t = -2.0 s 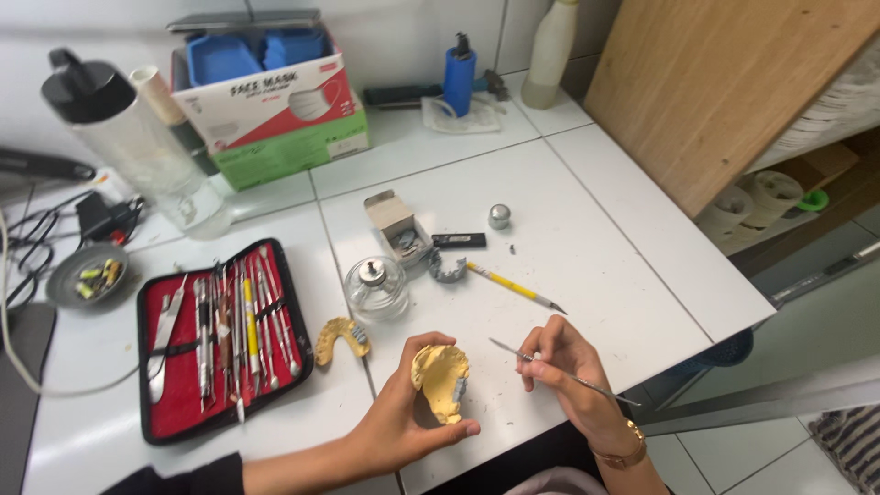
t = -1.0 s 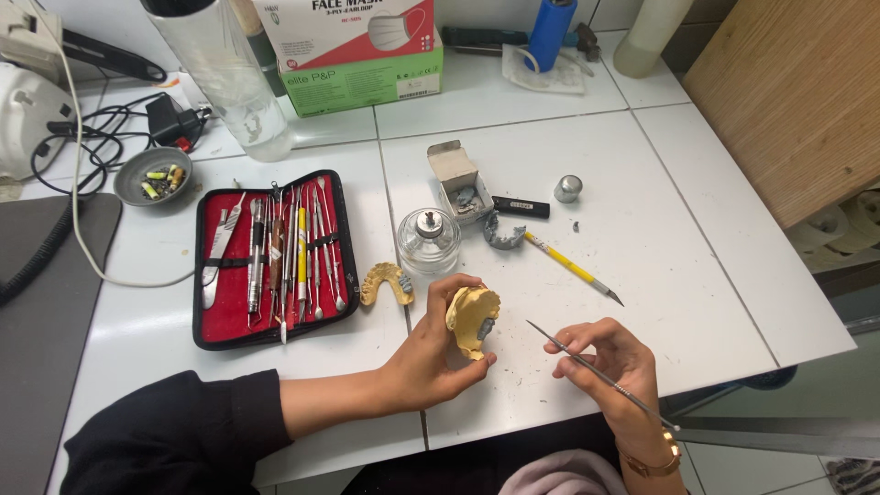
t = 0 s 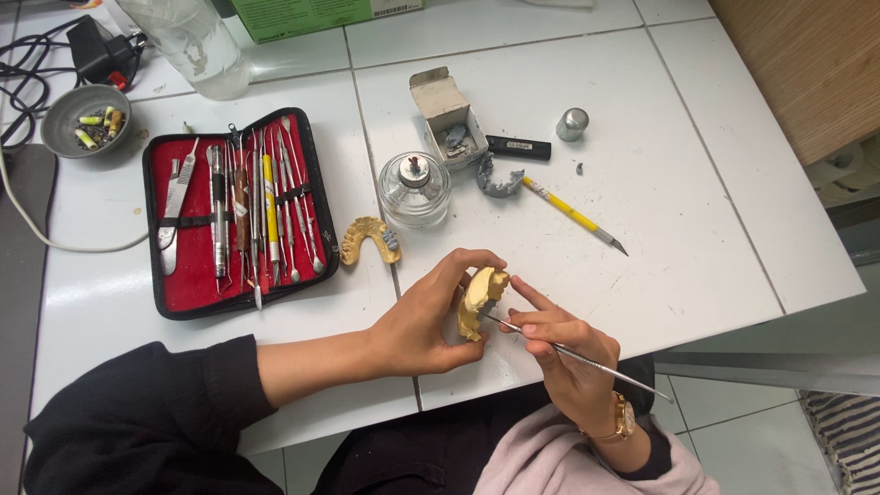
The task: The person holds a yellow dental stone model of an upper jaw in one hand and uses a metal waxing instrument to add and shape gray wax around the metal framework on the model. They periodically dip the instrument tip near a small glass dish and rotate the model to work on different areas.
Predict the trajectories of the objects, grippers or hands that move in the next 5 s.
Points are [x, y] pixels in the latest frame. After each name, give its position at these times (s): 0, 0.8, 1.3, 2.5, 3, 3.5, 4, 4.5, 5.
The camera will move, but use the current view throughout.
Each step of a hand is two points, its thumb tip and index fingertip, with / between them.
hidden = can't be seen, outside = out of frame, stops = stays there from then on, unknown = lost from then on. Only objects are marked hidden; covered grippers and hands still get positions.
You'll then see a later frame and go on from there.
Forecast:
metal waxing instrument: [577, 357] [576, 353] [575, 354] [506, 146] [497, 148] [508, 148] [579, 340] [555, 367] [551, 370]
left hand: [480, 342]/[497, 264] [486, 343]/[502, 261] [486, 342]/[501, 261] [491, 339]/[500, 262] [491, 338]/[498, 259] [487, 333]/[484, 251] [483, 337]/[493, 252] [478, 342]/[496, 261] [479, 344]/[494, 260]
right hand: [531, 348]/[530, 332] [530, 346]/[526, 334] [526, 345]/[525, 333] [481, 154]/[489, 150] [470, 158]/[478, 150] [470, 155]/[477, 145] [554, 331]/[573, 324] [520, 345]/[538, 347] [511, 348]/[532, 350]

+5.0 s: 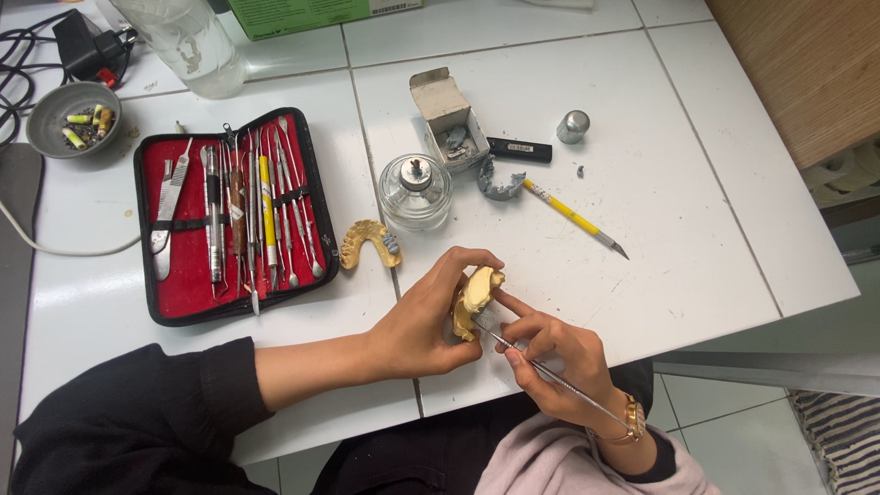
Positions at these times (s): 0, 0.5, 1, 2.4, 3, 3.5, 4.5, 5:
metal waxing instrument: [550, 373] [551, 375] [548, 371] [546, 371] [550, 370] [593, 318] [485, 202] [484, 203]
right hand: [510, 350]/[531, 353] [514, 351]/[533, 352] [514, 345]/[533, 348] [509, 349]/[530, 349] [510, 343]/[528, 344] [553, 305]/[586, 300] [467, 197]/[477, 187] [465, 200]/[478, 198]

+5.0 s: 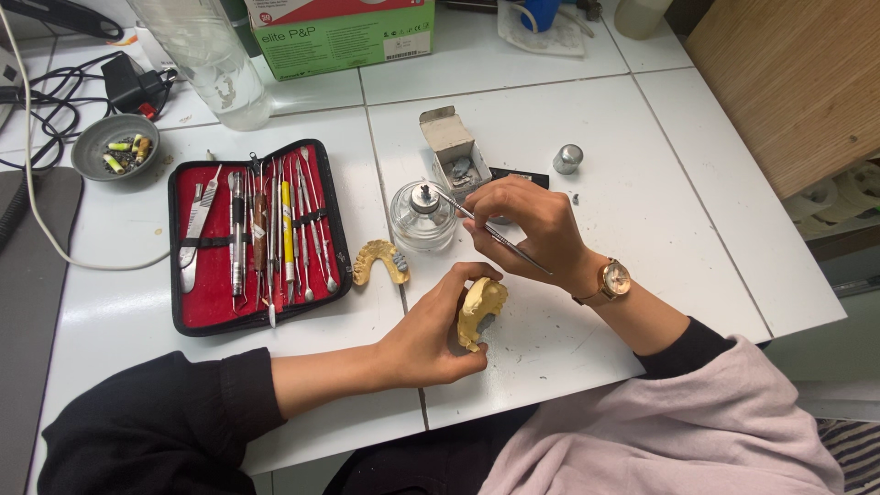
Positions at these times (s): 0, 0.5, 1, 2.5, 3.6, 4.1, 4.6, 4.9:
metal waxing instrument: [487, 227] [583, 366] [556, 392] [546, 391] [547, 390] [546, 390] [545, 389] [535, 386]
left hand: [483, 355]/[489, 276] [484, 353]/[495, 274] [478, 360]/[496, 281] [478, 357]/[499, 281] [476, 355]/[501, 279] [477, 356]/[503, 281] [475, 354]/[507, 282] [472, 350]/[494, 282]
right hand: [469, 224]/[481, 221] [544, 346]/[566, 345] [526, 364]/[543, 369] [513, 363]/[532, 369] [512, 366]/[532, 370] [512, 364]/[532, 368] [512, 361]/[533, 367] [503, 357]/[524, 366]

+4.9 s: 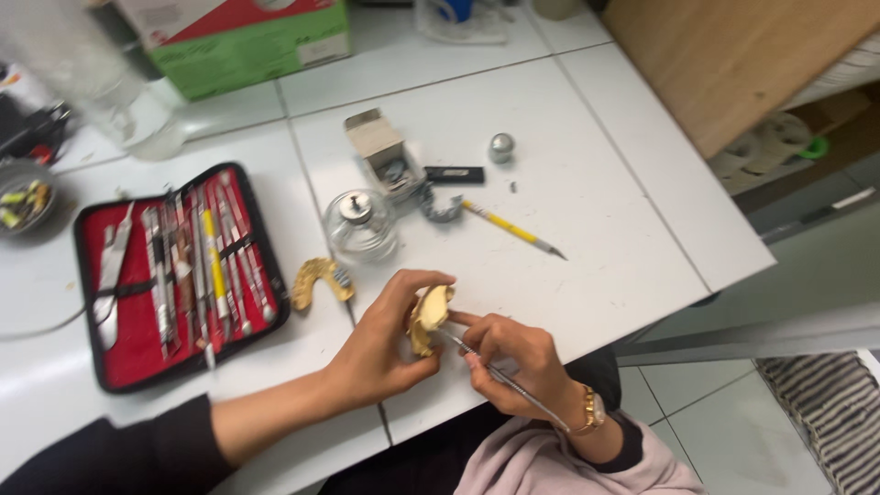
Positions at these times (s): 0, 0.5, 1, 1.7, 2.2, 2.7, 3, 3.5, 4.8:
yellow upper jaw dental model: [429, 318] [406, 316] [403, 316] [400, 313] [396, 297] [421, 374] outside outside outside
metal waxing instrument: [503, 378] [476, 375] [474, 373] [477, 368] [483, 353] [532, 413] outside outside outside
left hand: [437, 354]/[448, 282] [414, 355]/[422, 279] [412, 357]/[418, 280] [410, 356]/[412, 276] [412, 337]/[406, 259] [461, 409]/[420, 331] outside/[421, 465] outside outside
right hand: [469, 355]/[490, 360] [445, 356]/[463, 364] [441, 356]/[458, 360] [445, 348]/[461, 355] [458, 322]/[474, 328] [511, 386]/[532, 393] [541, 494]/outside outside outside

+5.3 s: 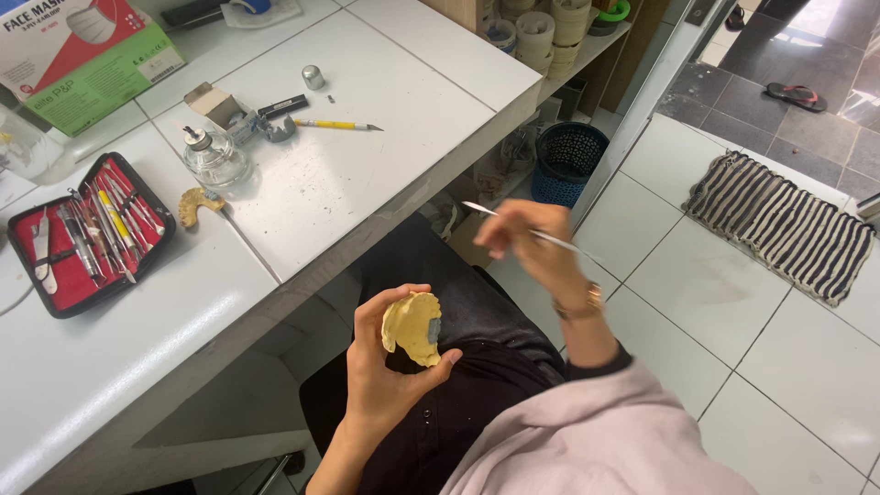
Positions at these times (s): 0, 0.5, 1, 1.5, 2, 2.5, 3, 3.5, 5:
yellow upper jaw dental model: [413, 327] [400, 338] [409, 341] [396, 342] [396, 338] [395, 320] [366, 256] [353, 220] [335, 220]
metal waxing instrument: [533, 232] [485, 173] [444, 121] [393, 117] [393, 117] [393, 117] [393, 117] [393, 117] [402, 126]
left hand: [459, 353]/[404, 291] [450, 359]/[390, 300] [459, 366]/[399, 303] [450, 364]/[384, 302] [450, 362]/[386, 300] [449, 344]/[387, 284] [415, 280]/[356, 221] [397, 243]/[342, 189] [366, 246]/[331, 195]
right hand: [510, 216]/[484, 236] [471, 156]/[473, 183] [432, 92]/[434, 91] [402, 126]/[411, 84] [391, 153]/[363, 160] [387, 172]/[378, 177] [395, 199]/[388, 212] [421, 225]/[399, 252] [438, 133]/[429, 126]

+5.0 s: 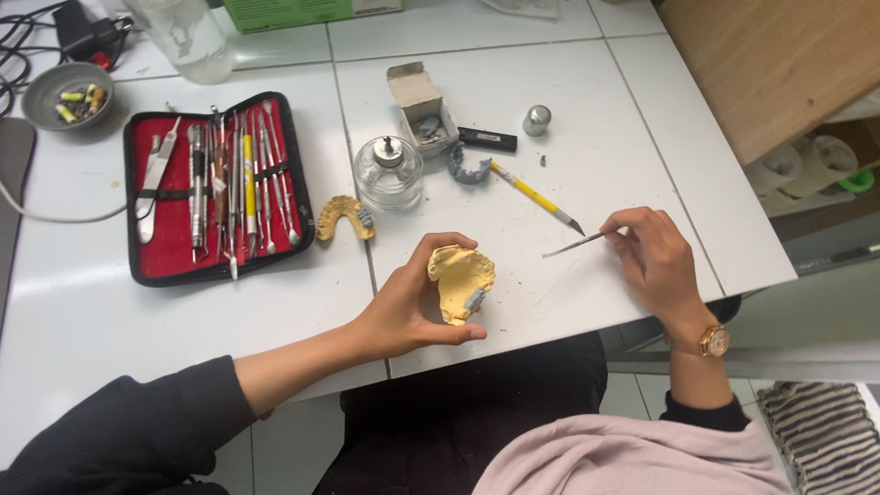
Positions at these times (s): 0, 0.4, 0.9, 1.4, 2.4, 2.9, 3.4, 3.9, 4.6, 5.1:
yellow upper jaw dental model: [461, 283] [464, 298] [467, 298] [464, 296] [461, 305] [443, 302] [432, 300] [431, 299] [444, 300] [460, 303]
metal waxing instrument: [601, 235] [585, 132] [470, 156] [466, 149] [504, 147] [765, 329] [758, 364] [768, 346] [678, 304] [459, 186]
left hand: [480, 339]/[470, 248] [480, 355]/[475, 264] [481, 354]/[478, 262] [479, 354]/[474, 262] [476, 363]/[477, 271] [460, 357]/[457, 268] [449, 354]/[449, 266] [449, 353]/[449, 265] [460, 355]/[458, 266] [474, 360]/[474, 268]
right hand: [611, 231]/[607, 220] [536, 162]/[536, 150] [448, 154]/[467, 149] [447, 140]/[468, 135] [484, 148]/[506, 137] [753, 293]/[773, 311] [728, 330]/[743, 347] [756, 315]/[775, 334] [638, 298]/[671, 293] [439, 177]/[452, 171]

